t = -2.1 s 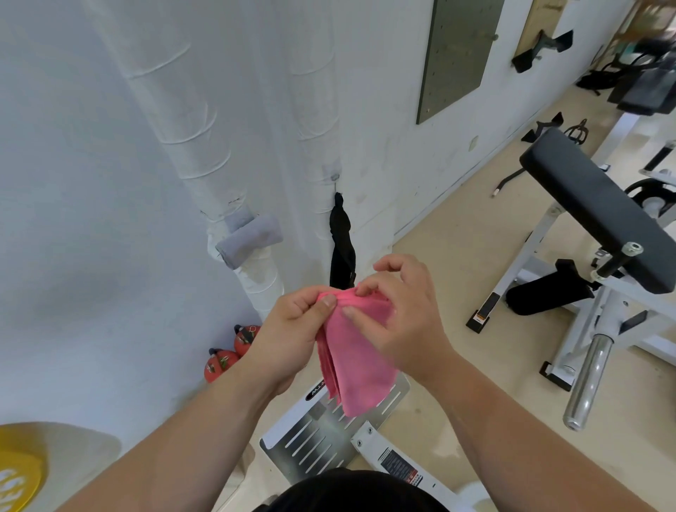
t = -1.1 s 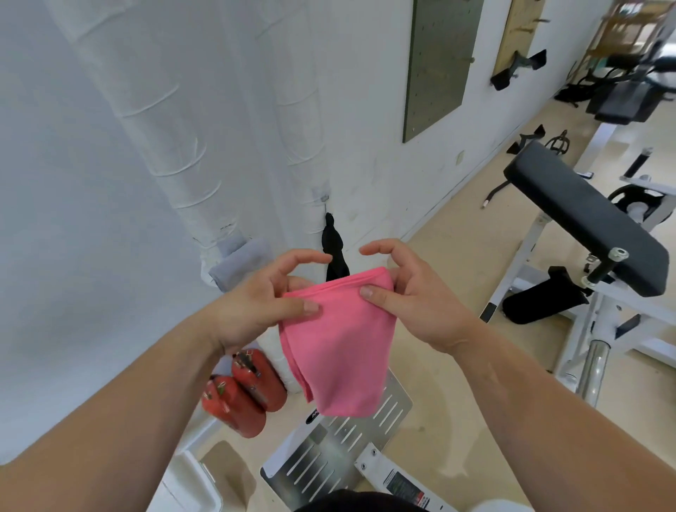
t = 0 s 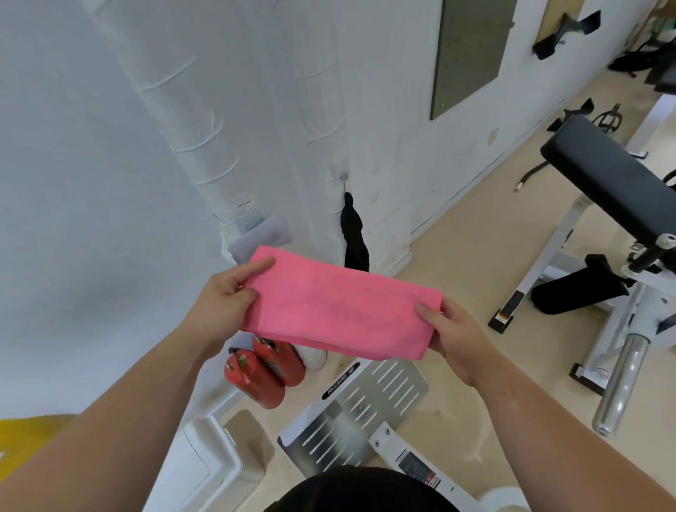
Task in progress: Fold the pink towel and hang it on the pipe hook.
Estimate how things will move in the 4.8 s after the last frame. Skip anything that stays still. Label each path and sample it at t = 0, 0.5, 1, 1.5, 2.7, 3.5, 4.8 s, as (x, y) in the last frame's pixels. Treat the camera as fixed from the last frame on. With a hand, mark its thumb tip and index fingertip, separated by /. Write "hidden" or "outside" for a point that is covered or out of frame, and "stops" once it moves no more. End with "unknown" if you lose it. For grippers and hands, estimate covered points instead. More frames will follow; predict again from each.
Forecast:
pink towel: (340, 306) (312, 346) (220, 308) (159, 320) (159, 104) outside outside
left hand: (250, 295)/(274, 260) (260, 345)/(270, 312) (231, 317)/(221, 288) (125, 289)/(145, 261) (136, 139)/(117, 74) outside outside
right hand: (417, 307)/(411, 296) (342, 298)/(347, 297) (228, 298)/(208, 284) (161, 278)/(159, 240) (169, 137)/(155, 59) outside outside

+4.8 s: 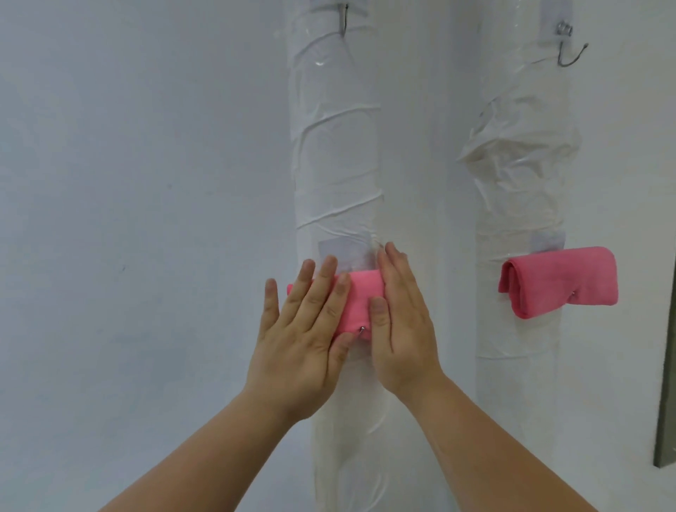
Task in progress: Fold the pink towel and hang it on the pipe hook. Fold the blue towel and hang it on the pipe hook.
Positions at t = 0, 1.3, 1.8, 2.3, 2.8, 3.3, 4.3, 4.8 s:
left hand: (348, 326)/(342, 271) (254, 489)/(241, 364) unknown
right hand: (379, 290)/(382, 248) (360, 426)/(404, 340) unknown

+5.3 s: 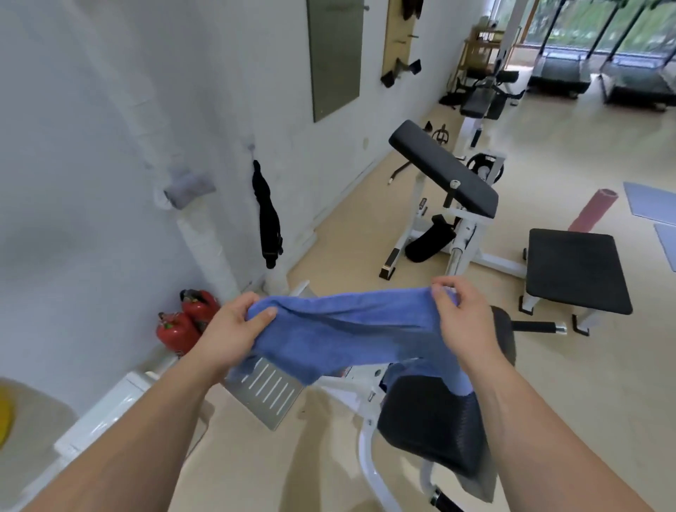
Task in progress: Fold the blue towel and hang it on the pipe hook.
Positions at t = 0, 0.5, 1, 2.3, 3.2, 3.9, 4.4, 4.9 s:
blue towel: (354, 333) (296, 376) (293, 322) (266, 406) (261, 396) (194, 352) (233, 344) (264, 340)
left hand: (274, 308)/(267, 321) (206, 317)/(198, 317) (135, 303)/(141, 315) (116, 323)/(134, 337) (110, 314)/(116, 327) (22, 265)/(33, 282) (52, 312)/(55, 320) (135, 266)/(142, 267)
right hand: (437, 286)/(430, 284) (233, 298)/(231, 313) (248, 289)/(242, 277) (116, 328)/(120, 337) (107, 339)/(131, 328) (156, 414)/(169, 397) (221, 301)/(229, 307) (277, 239)/(270, 232)

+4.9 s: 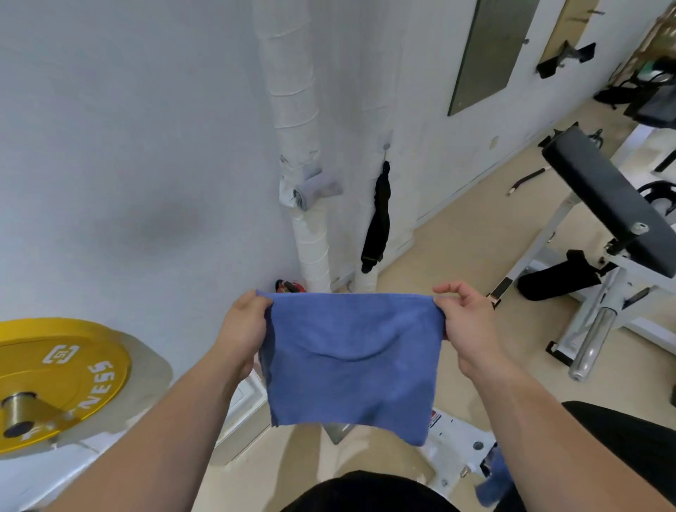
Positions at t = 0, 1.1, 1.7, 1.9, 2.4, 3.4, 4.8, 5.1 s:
blue towel: (352, 361) (436, 350) (434, 288) (457, 293) (425, 283) (389, 300) (437, 304) (439, 296)
left hand: (269, 303)/(278, 309) (402, 300)/(416, 301) (385, 271)/(392, 249) (431, 265)/(441, 207) (413, 245)/(453, 238) (324, 260)/(343, 235) (415, 296)/(446, 268) (426, 283)/(411, 247)
right hand: (436, 302)/(430, 292) (410, 309)/(425, 300) (460, 251)/(468, 240) (463, 229)/(473, 210) (452, 285)/(445, 274) (449, 327)/(442, 327) (439, 286)/(443, 233) (456, 253)/(457, 223)

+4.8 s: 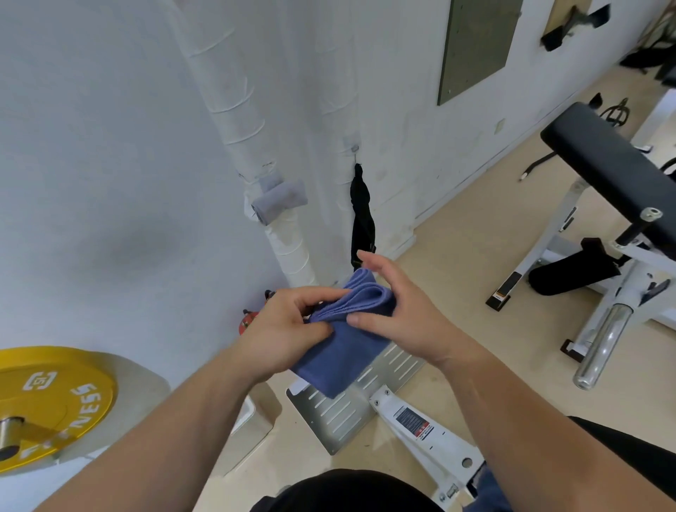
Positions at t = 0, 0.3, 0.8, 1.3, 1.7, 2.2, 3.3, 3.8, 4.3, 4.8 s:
blue towel: (346, 336) (350, 326) (356, 305) (322, 236) (246, 93) outside outside outside outside outside
left hand: (324, 327)/(356, 295) (327, 315)/(323, 272) (328, 297)/(293, 243) (308, 258)/(303, 217) (220, 112)/(220, 69) outside outside outside outside outside
right hand: (349, 315)/(356, 255) (371, 277)/(372, 242) (384, 252)/(393, 222) (338, 240)/(330, 210) (260, 117)/(245, 62) outside outside outside outside outside

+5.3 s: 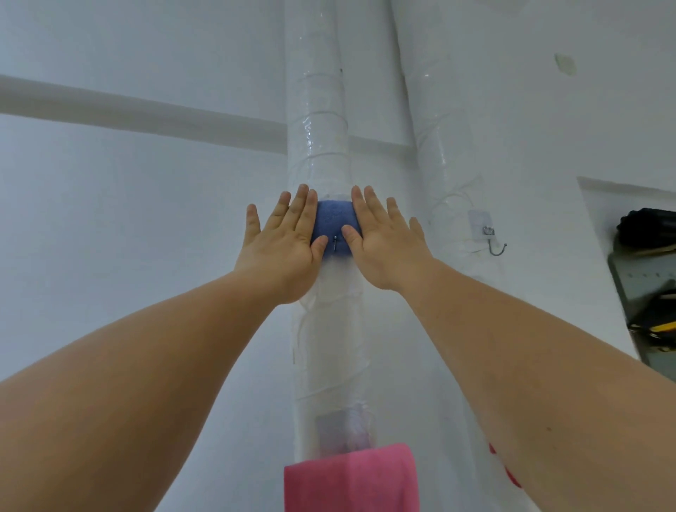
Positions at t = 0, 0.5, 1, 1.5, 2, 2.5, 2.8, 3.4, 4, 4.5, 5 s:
blue towel: (335, 224) (319, 240) (319, 240) hidden hidden hidden hidden hidden hidden hidden hidden
left hand: (320, 232)/(307, 190) (259, 294)/(238, 224) unknown
right hand: (348, 224)/(359, 188) (353, 275)/(370, 221) unknown

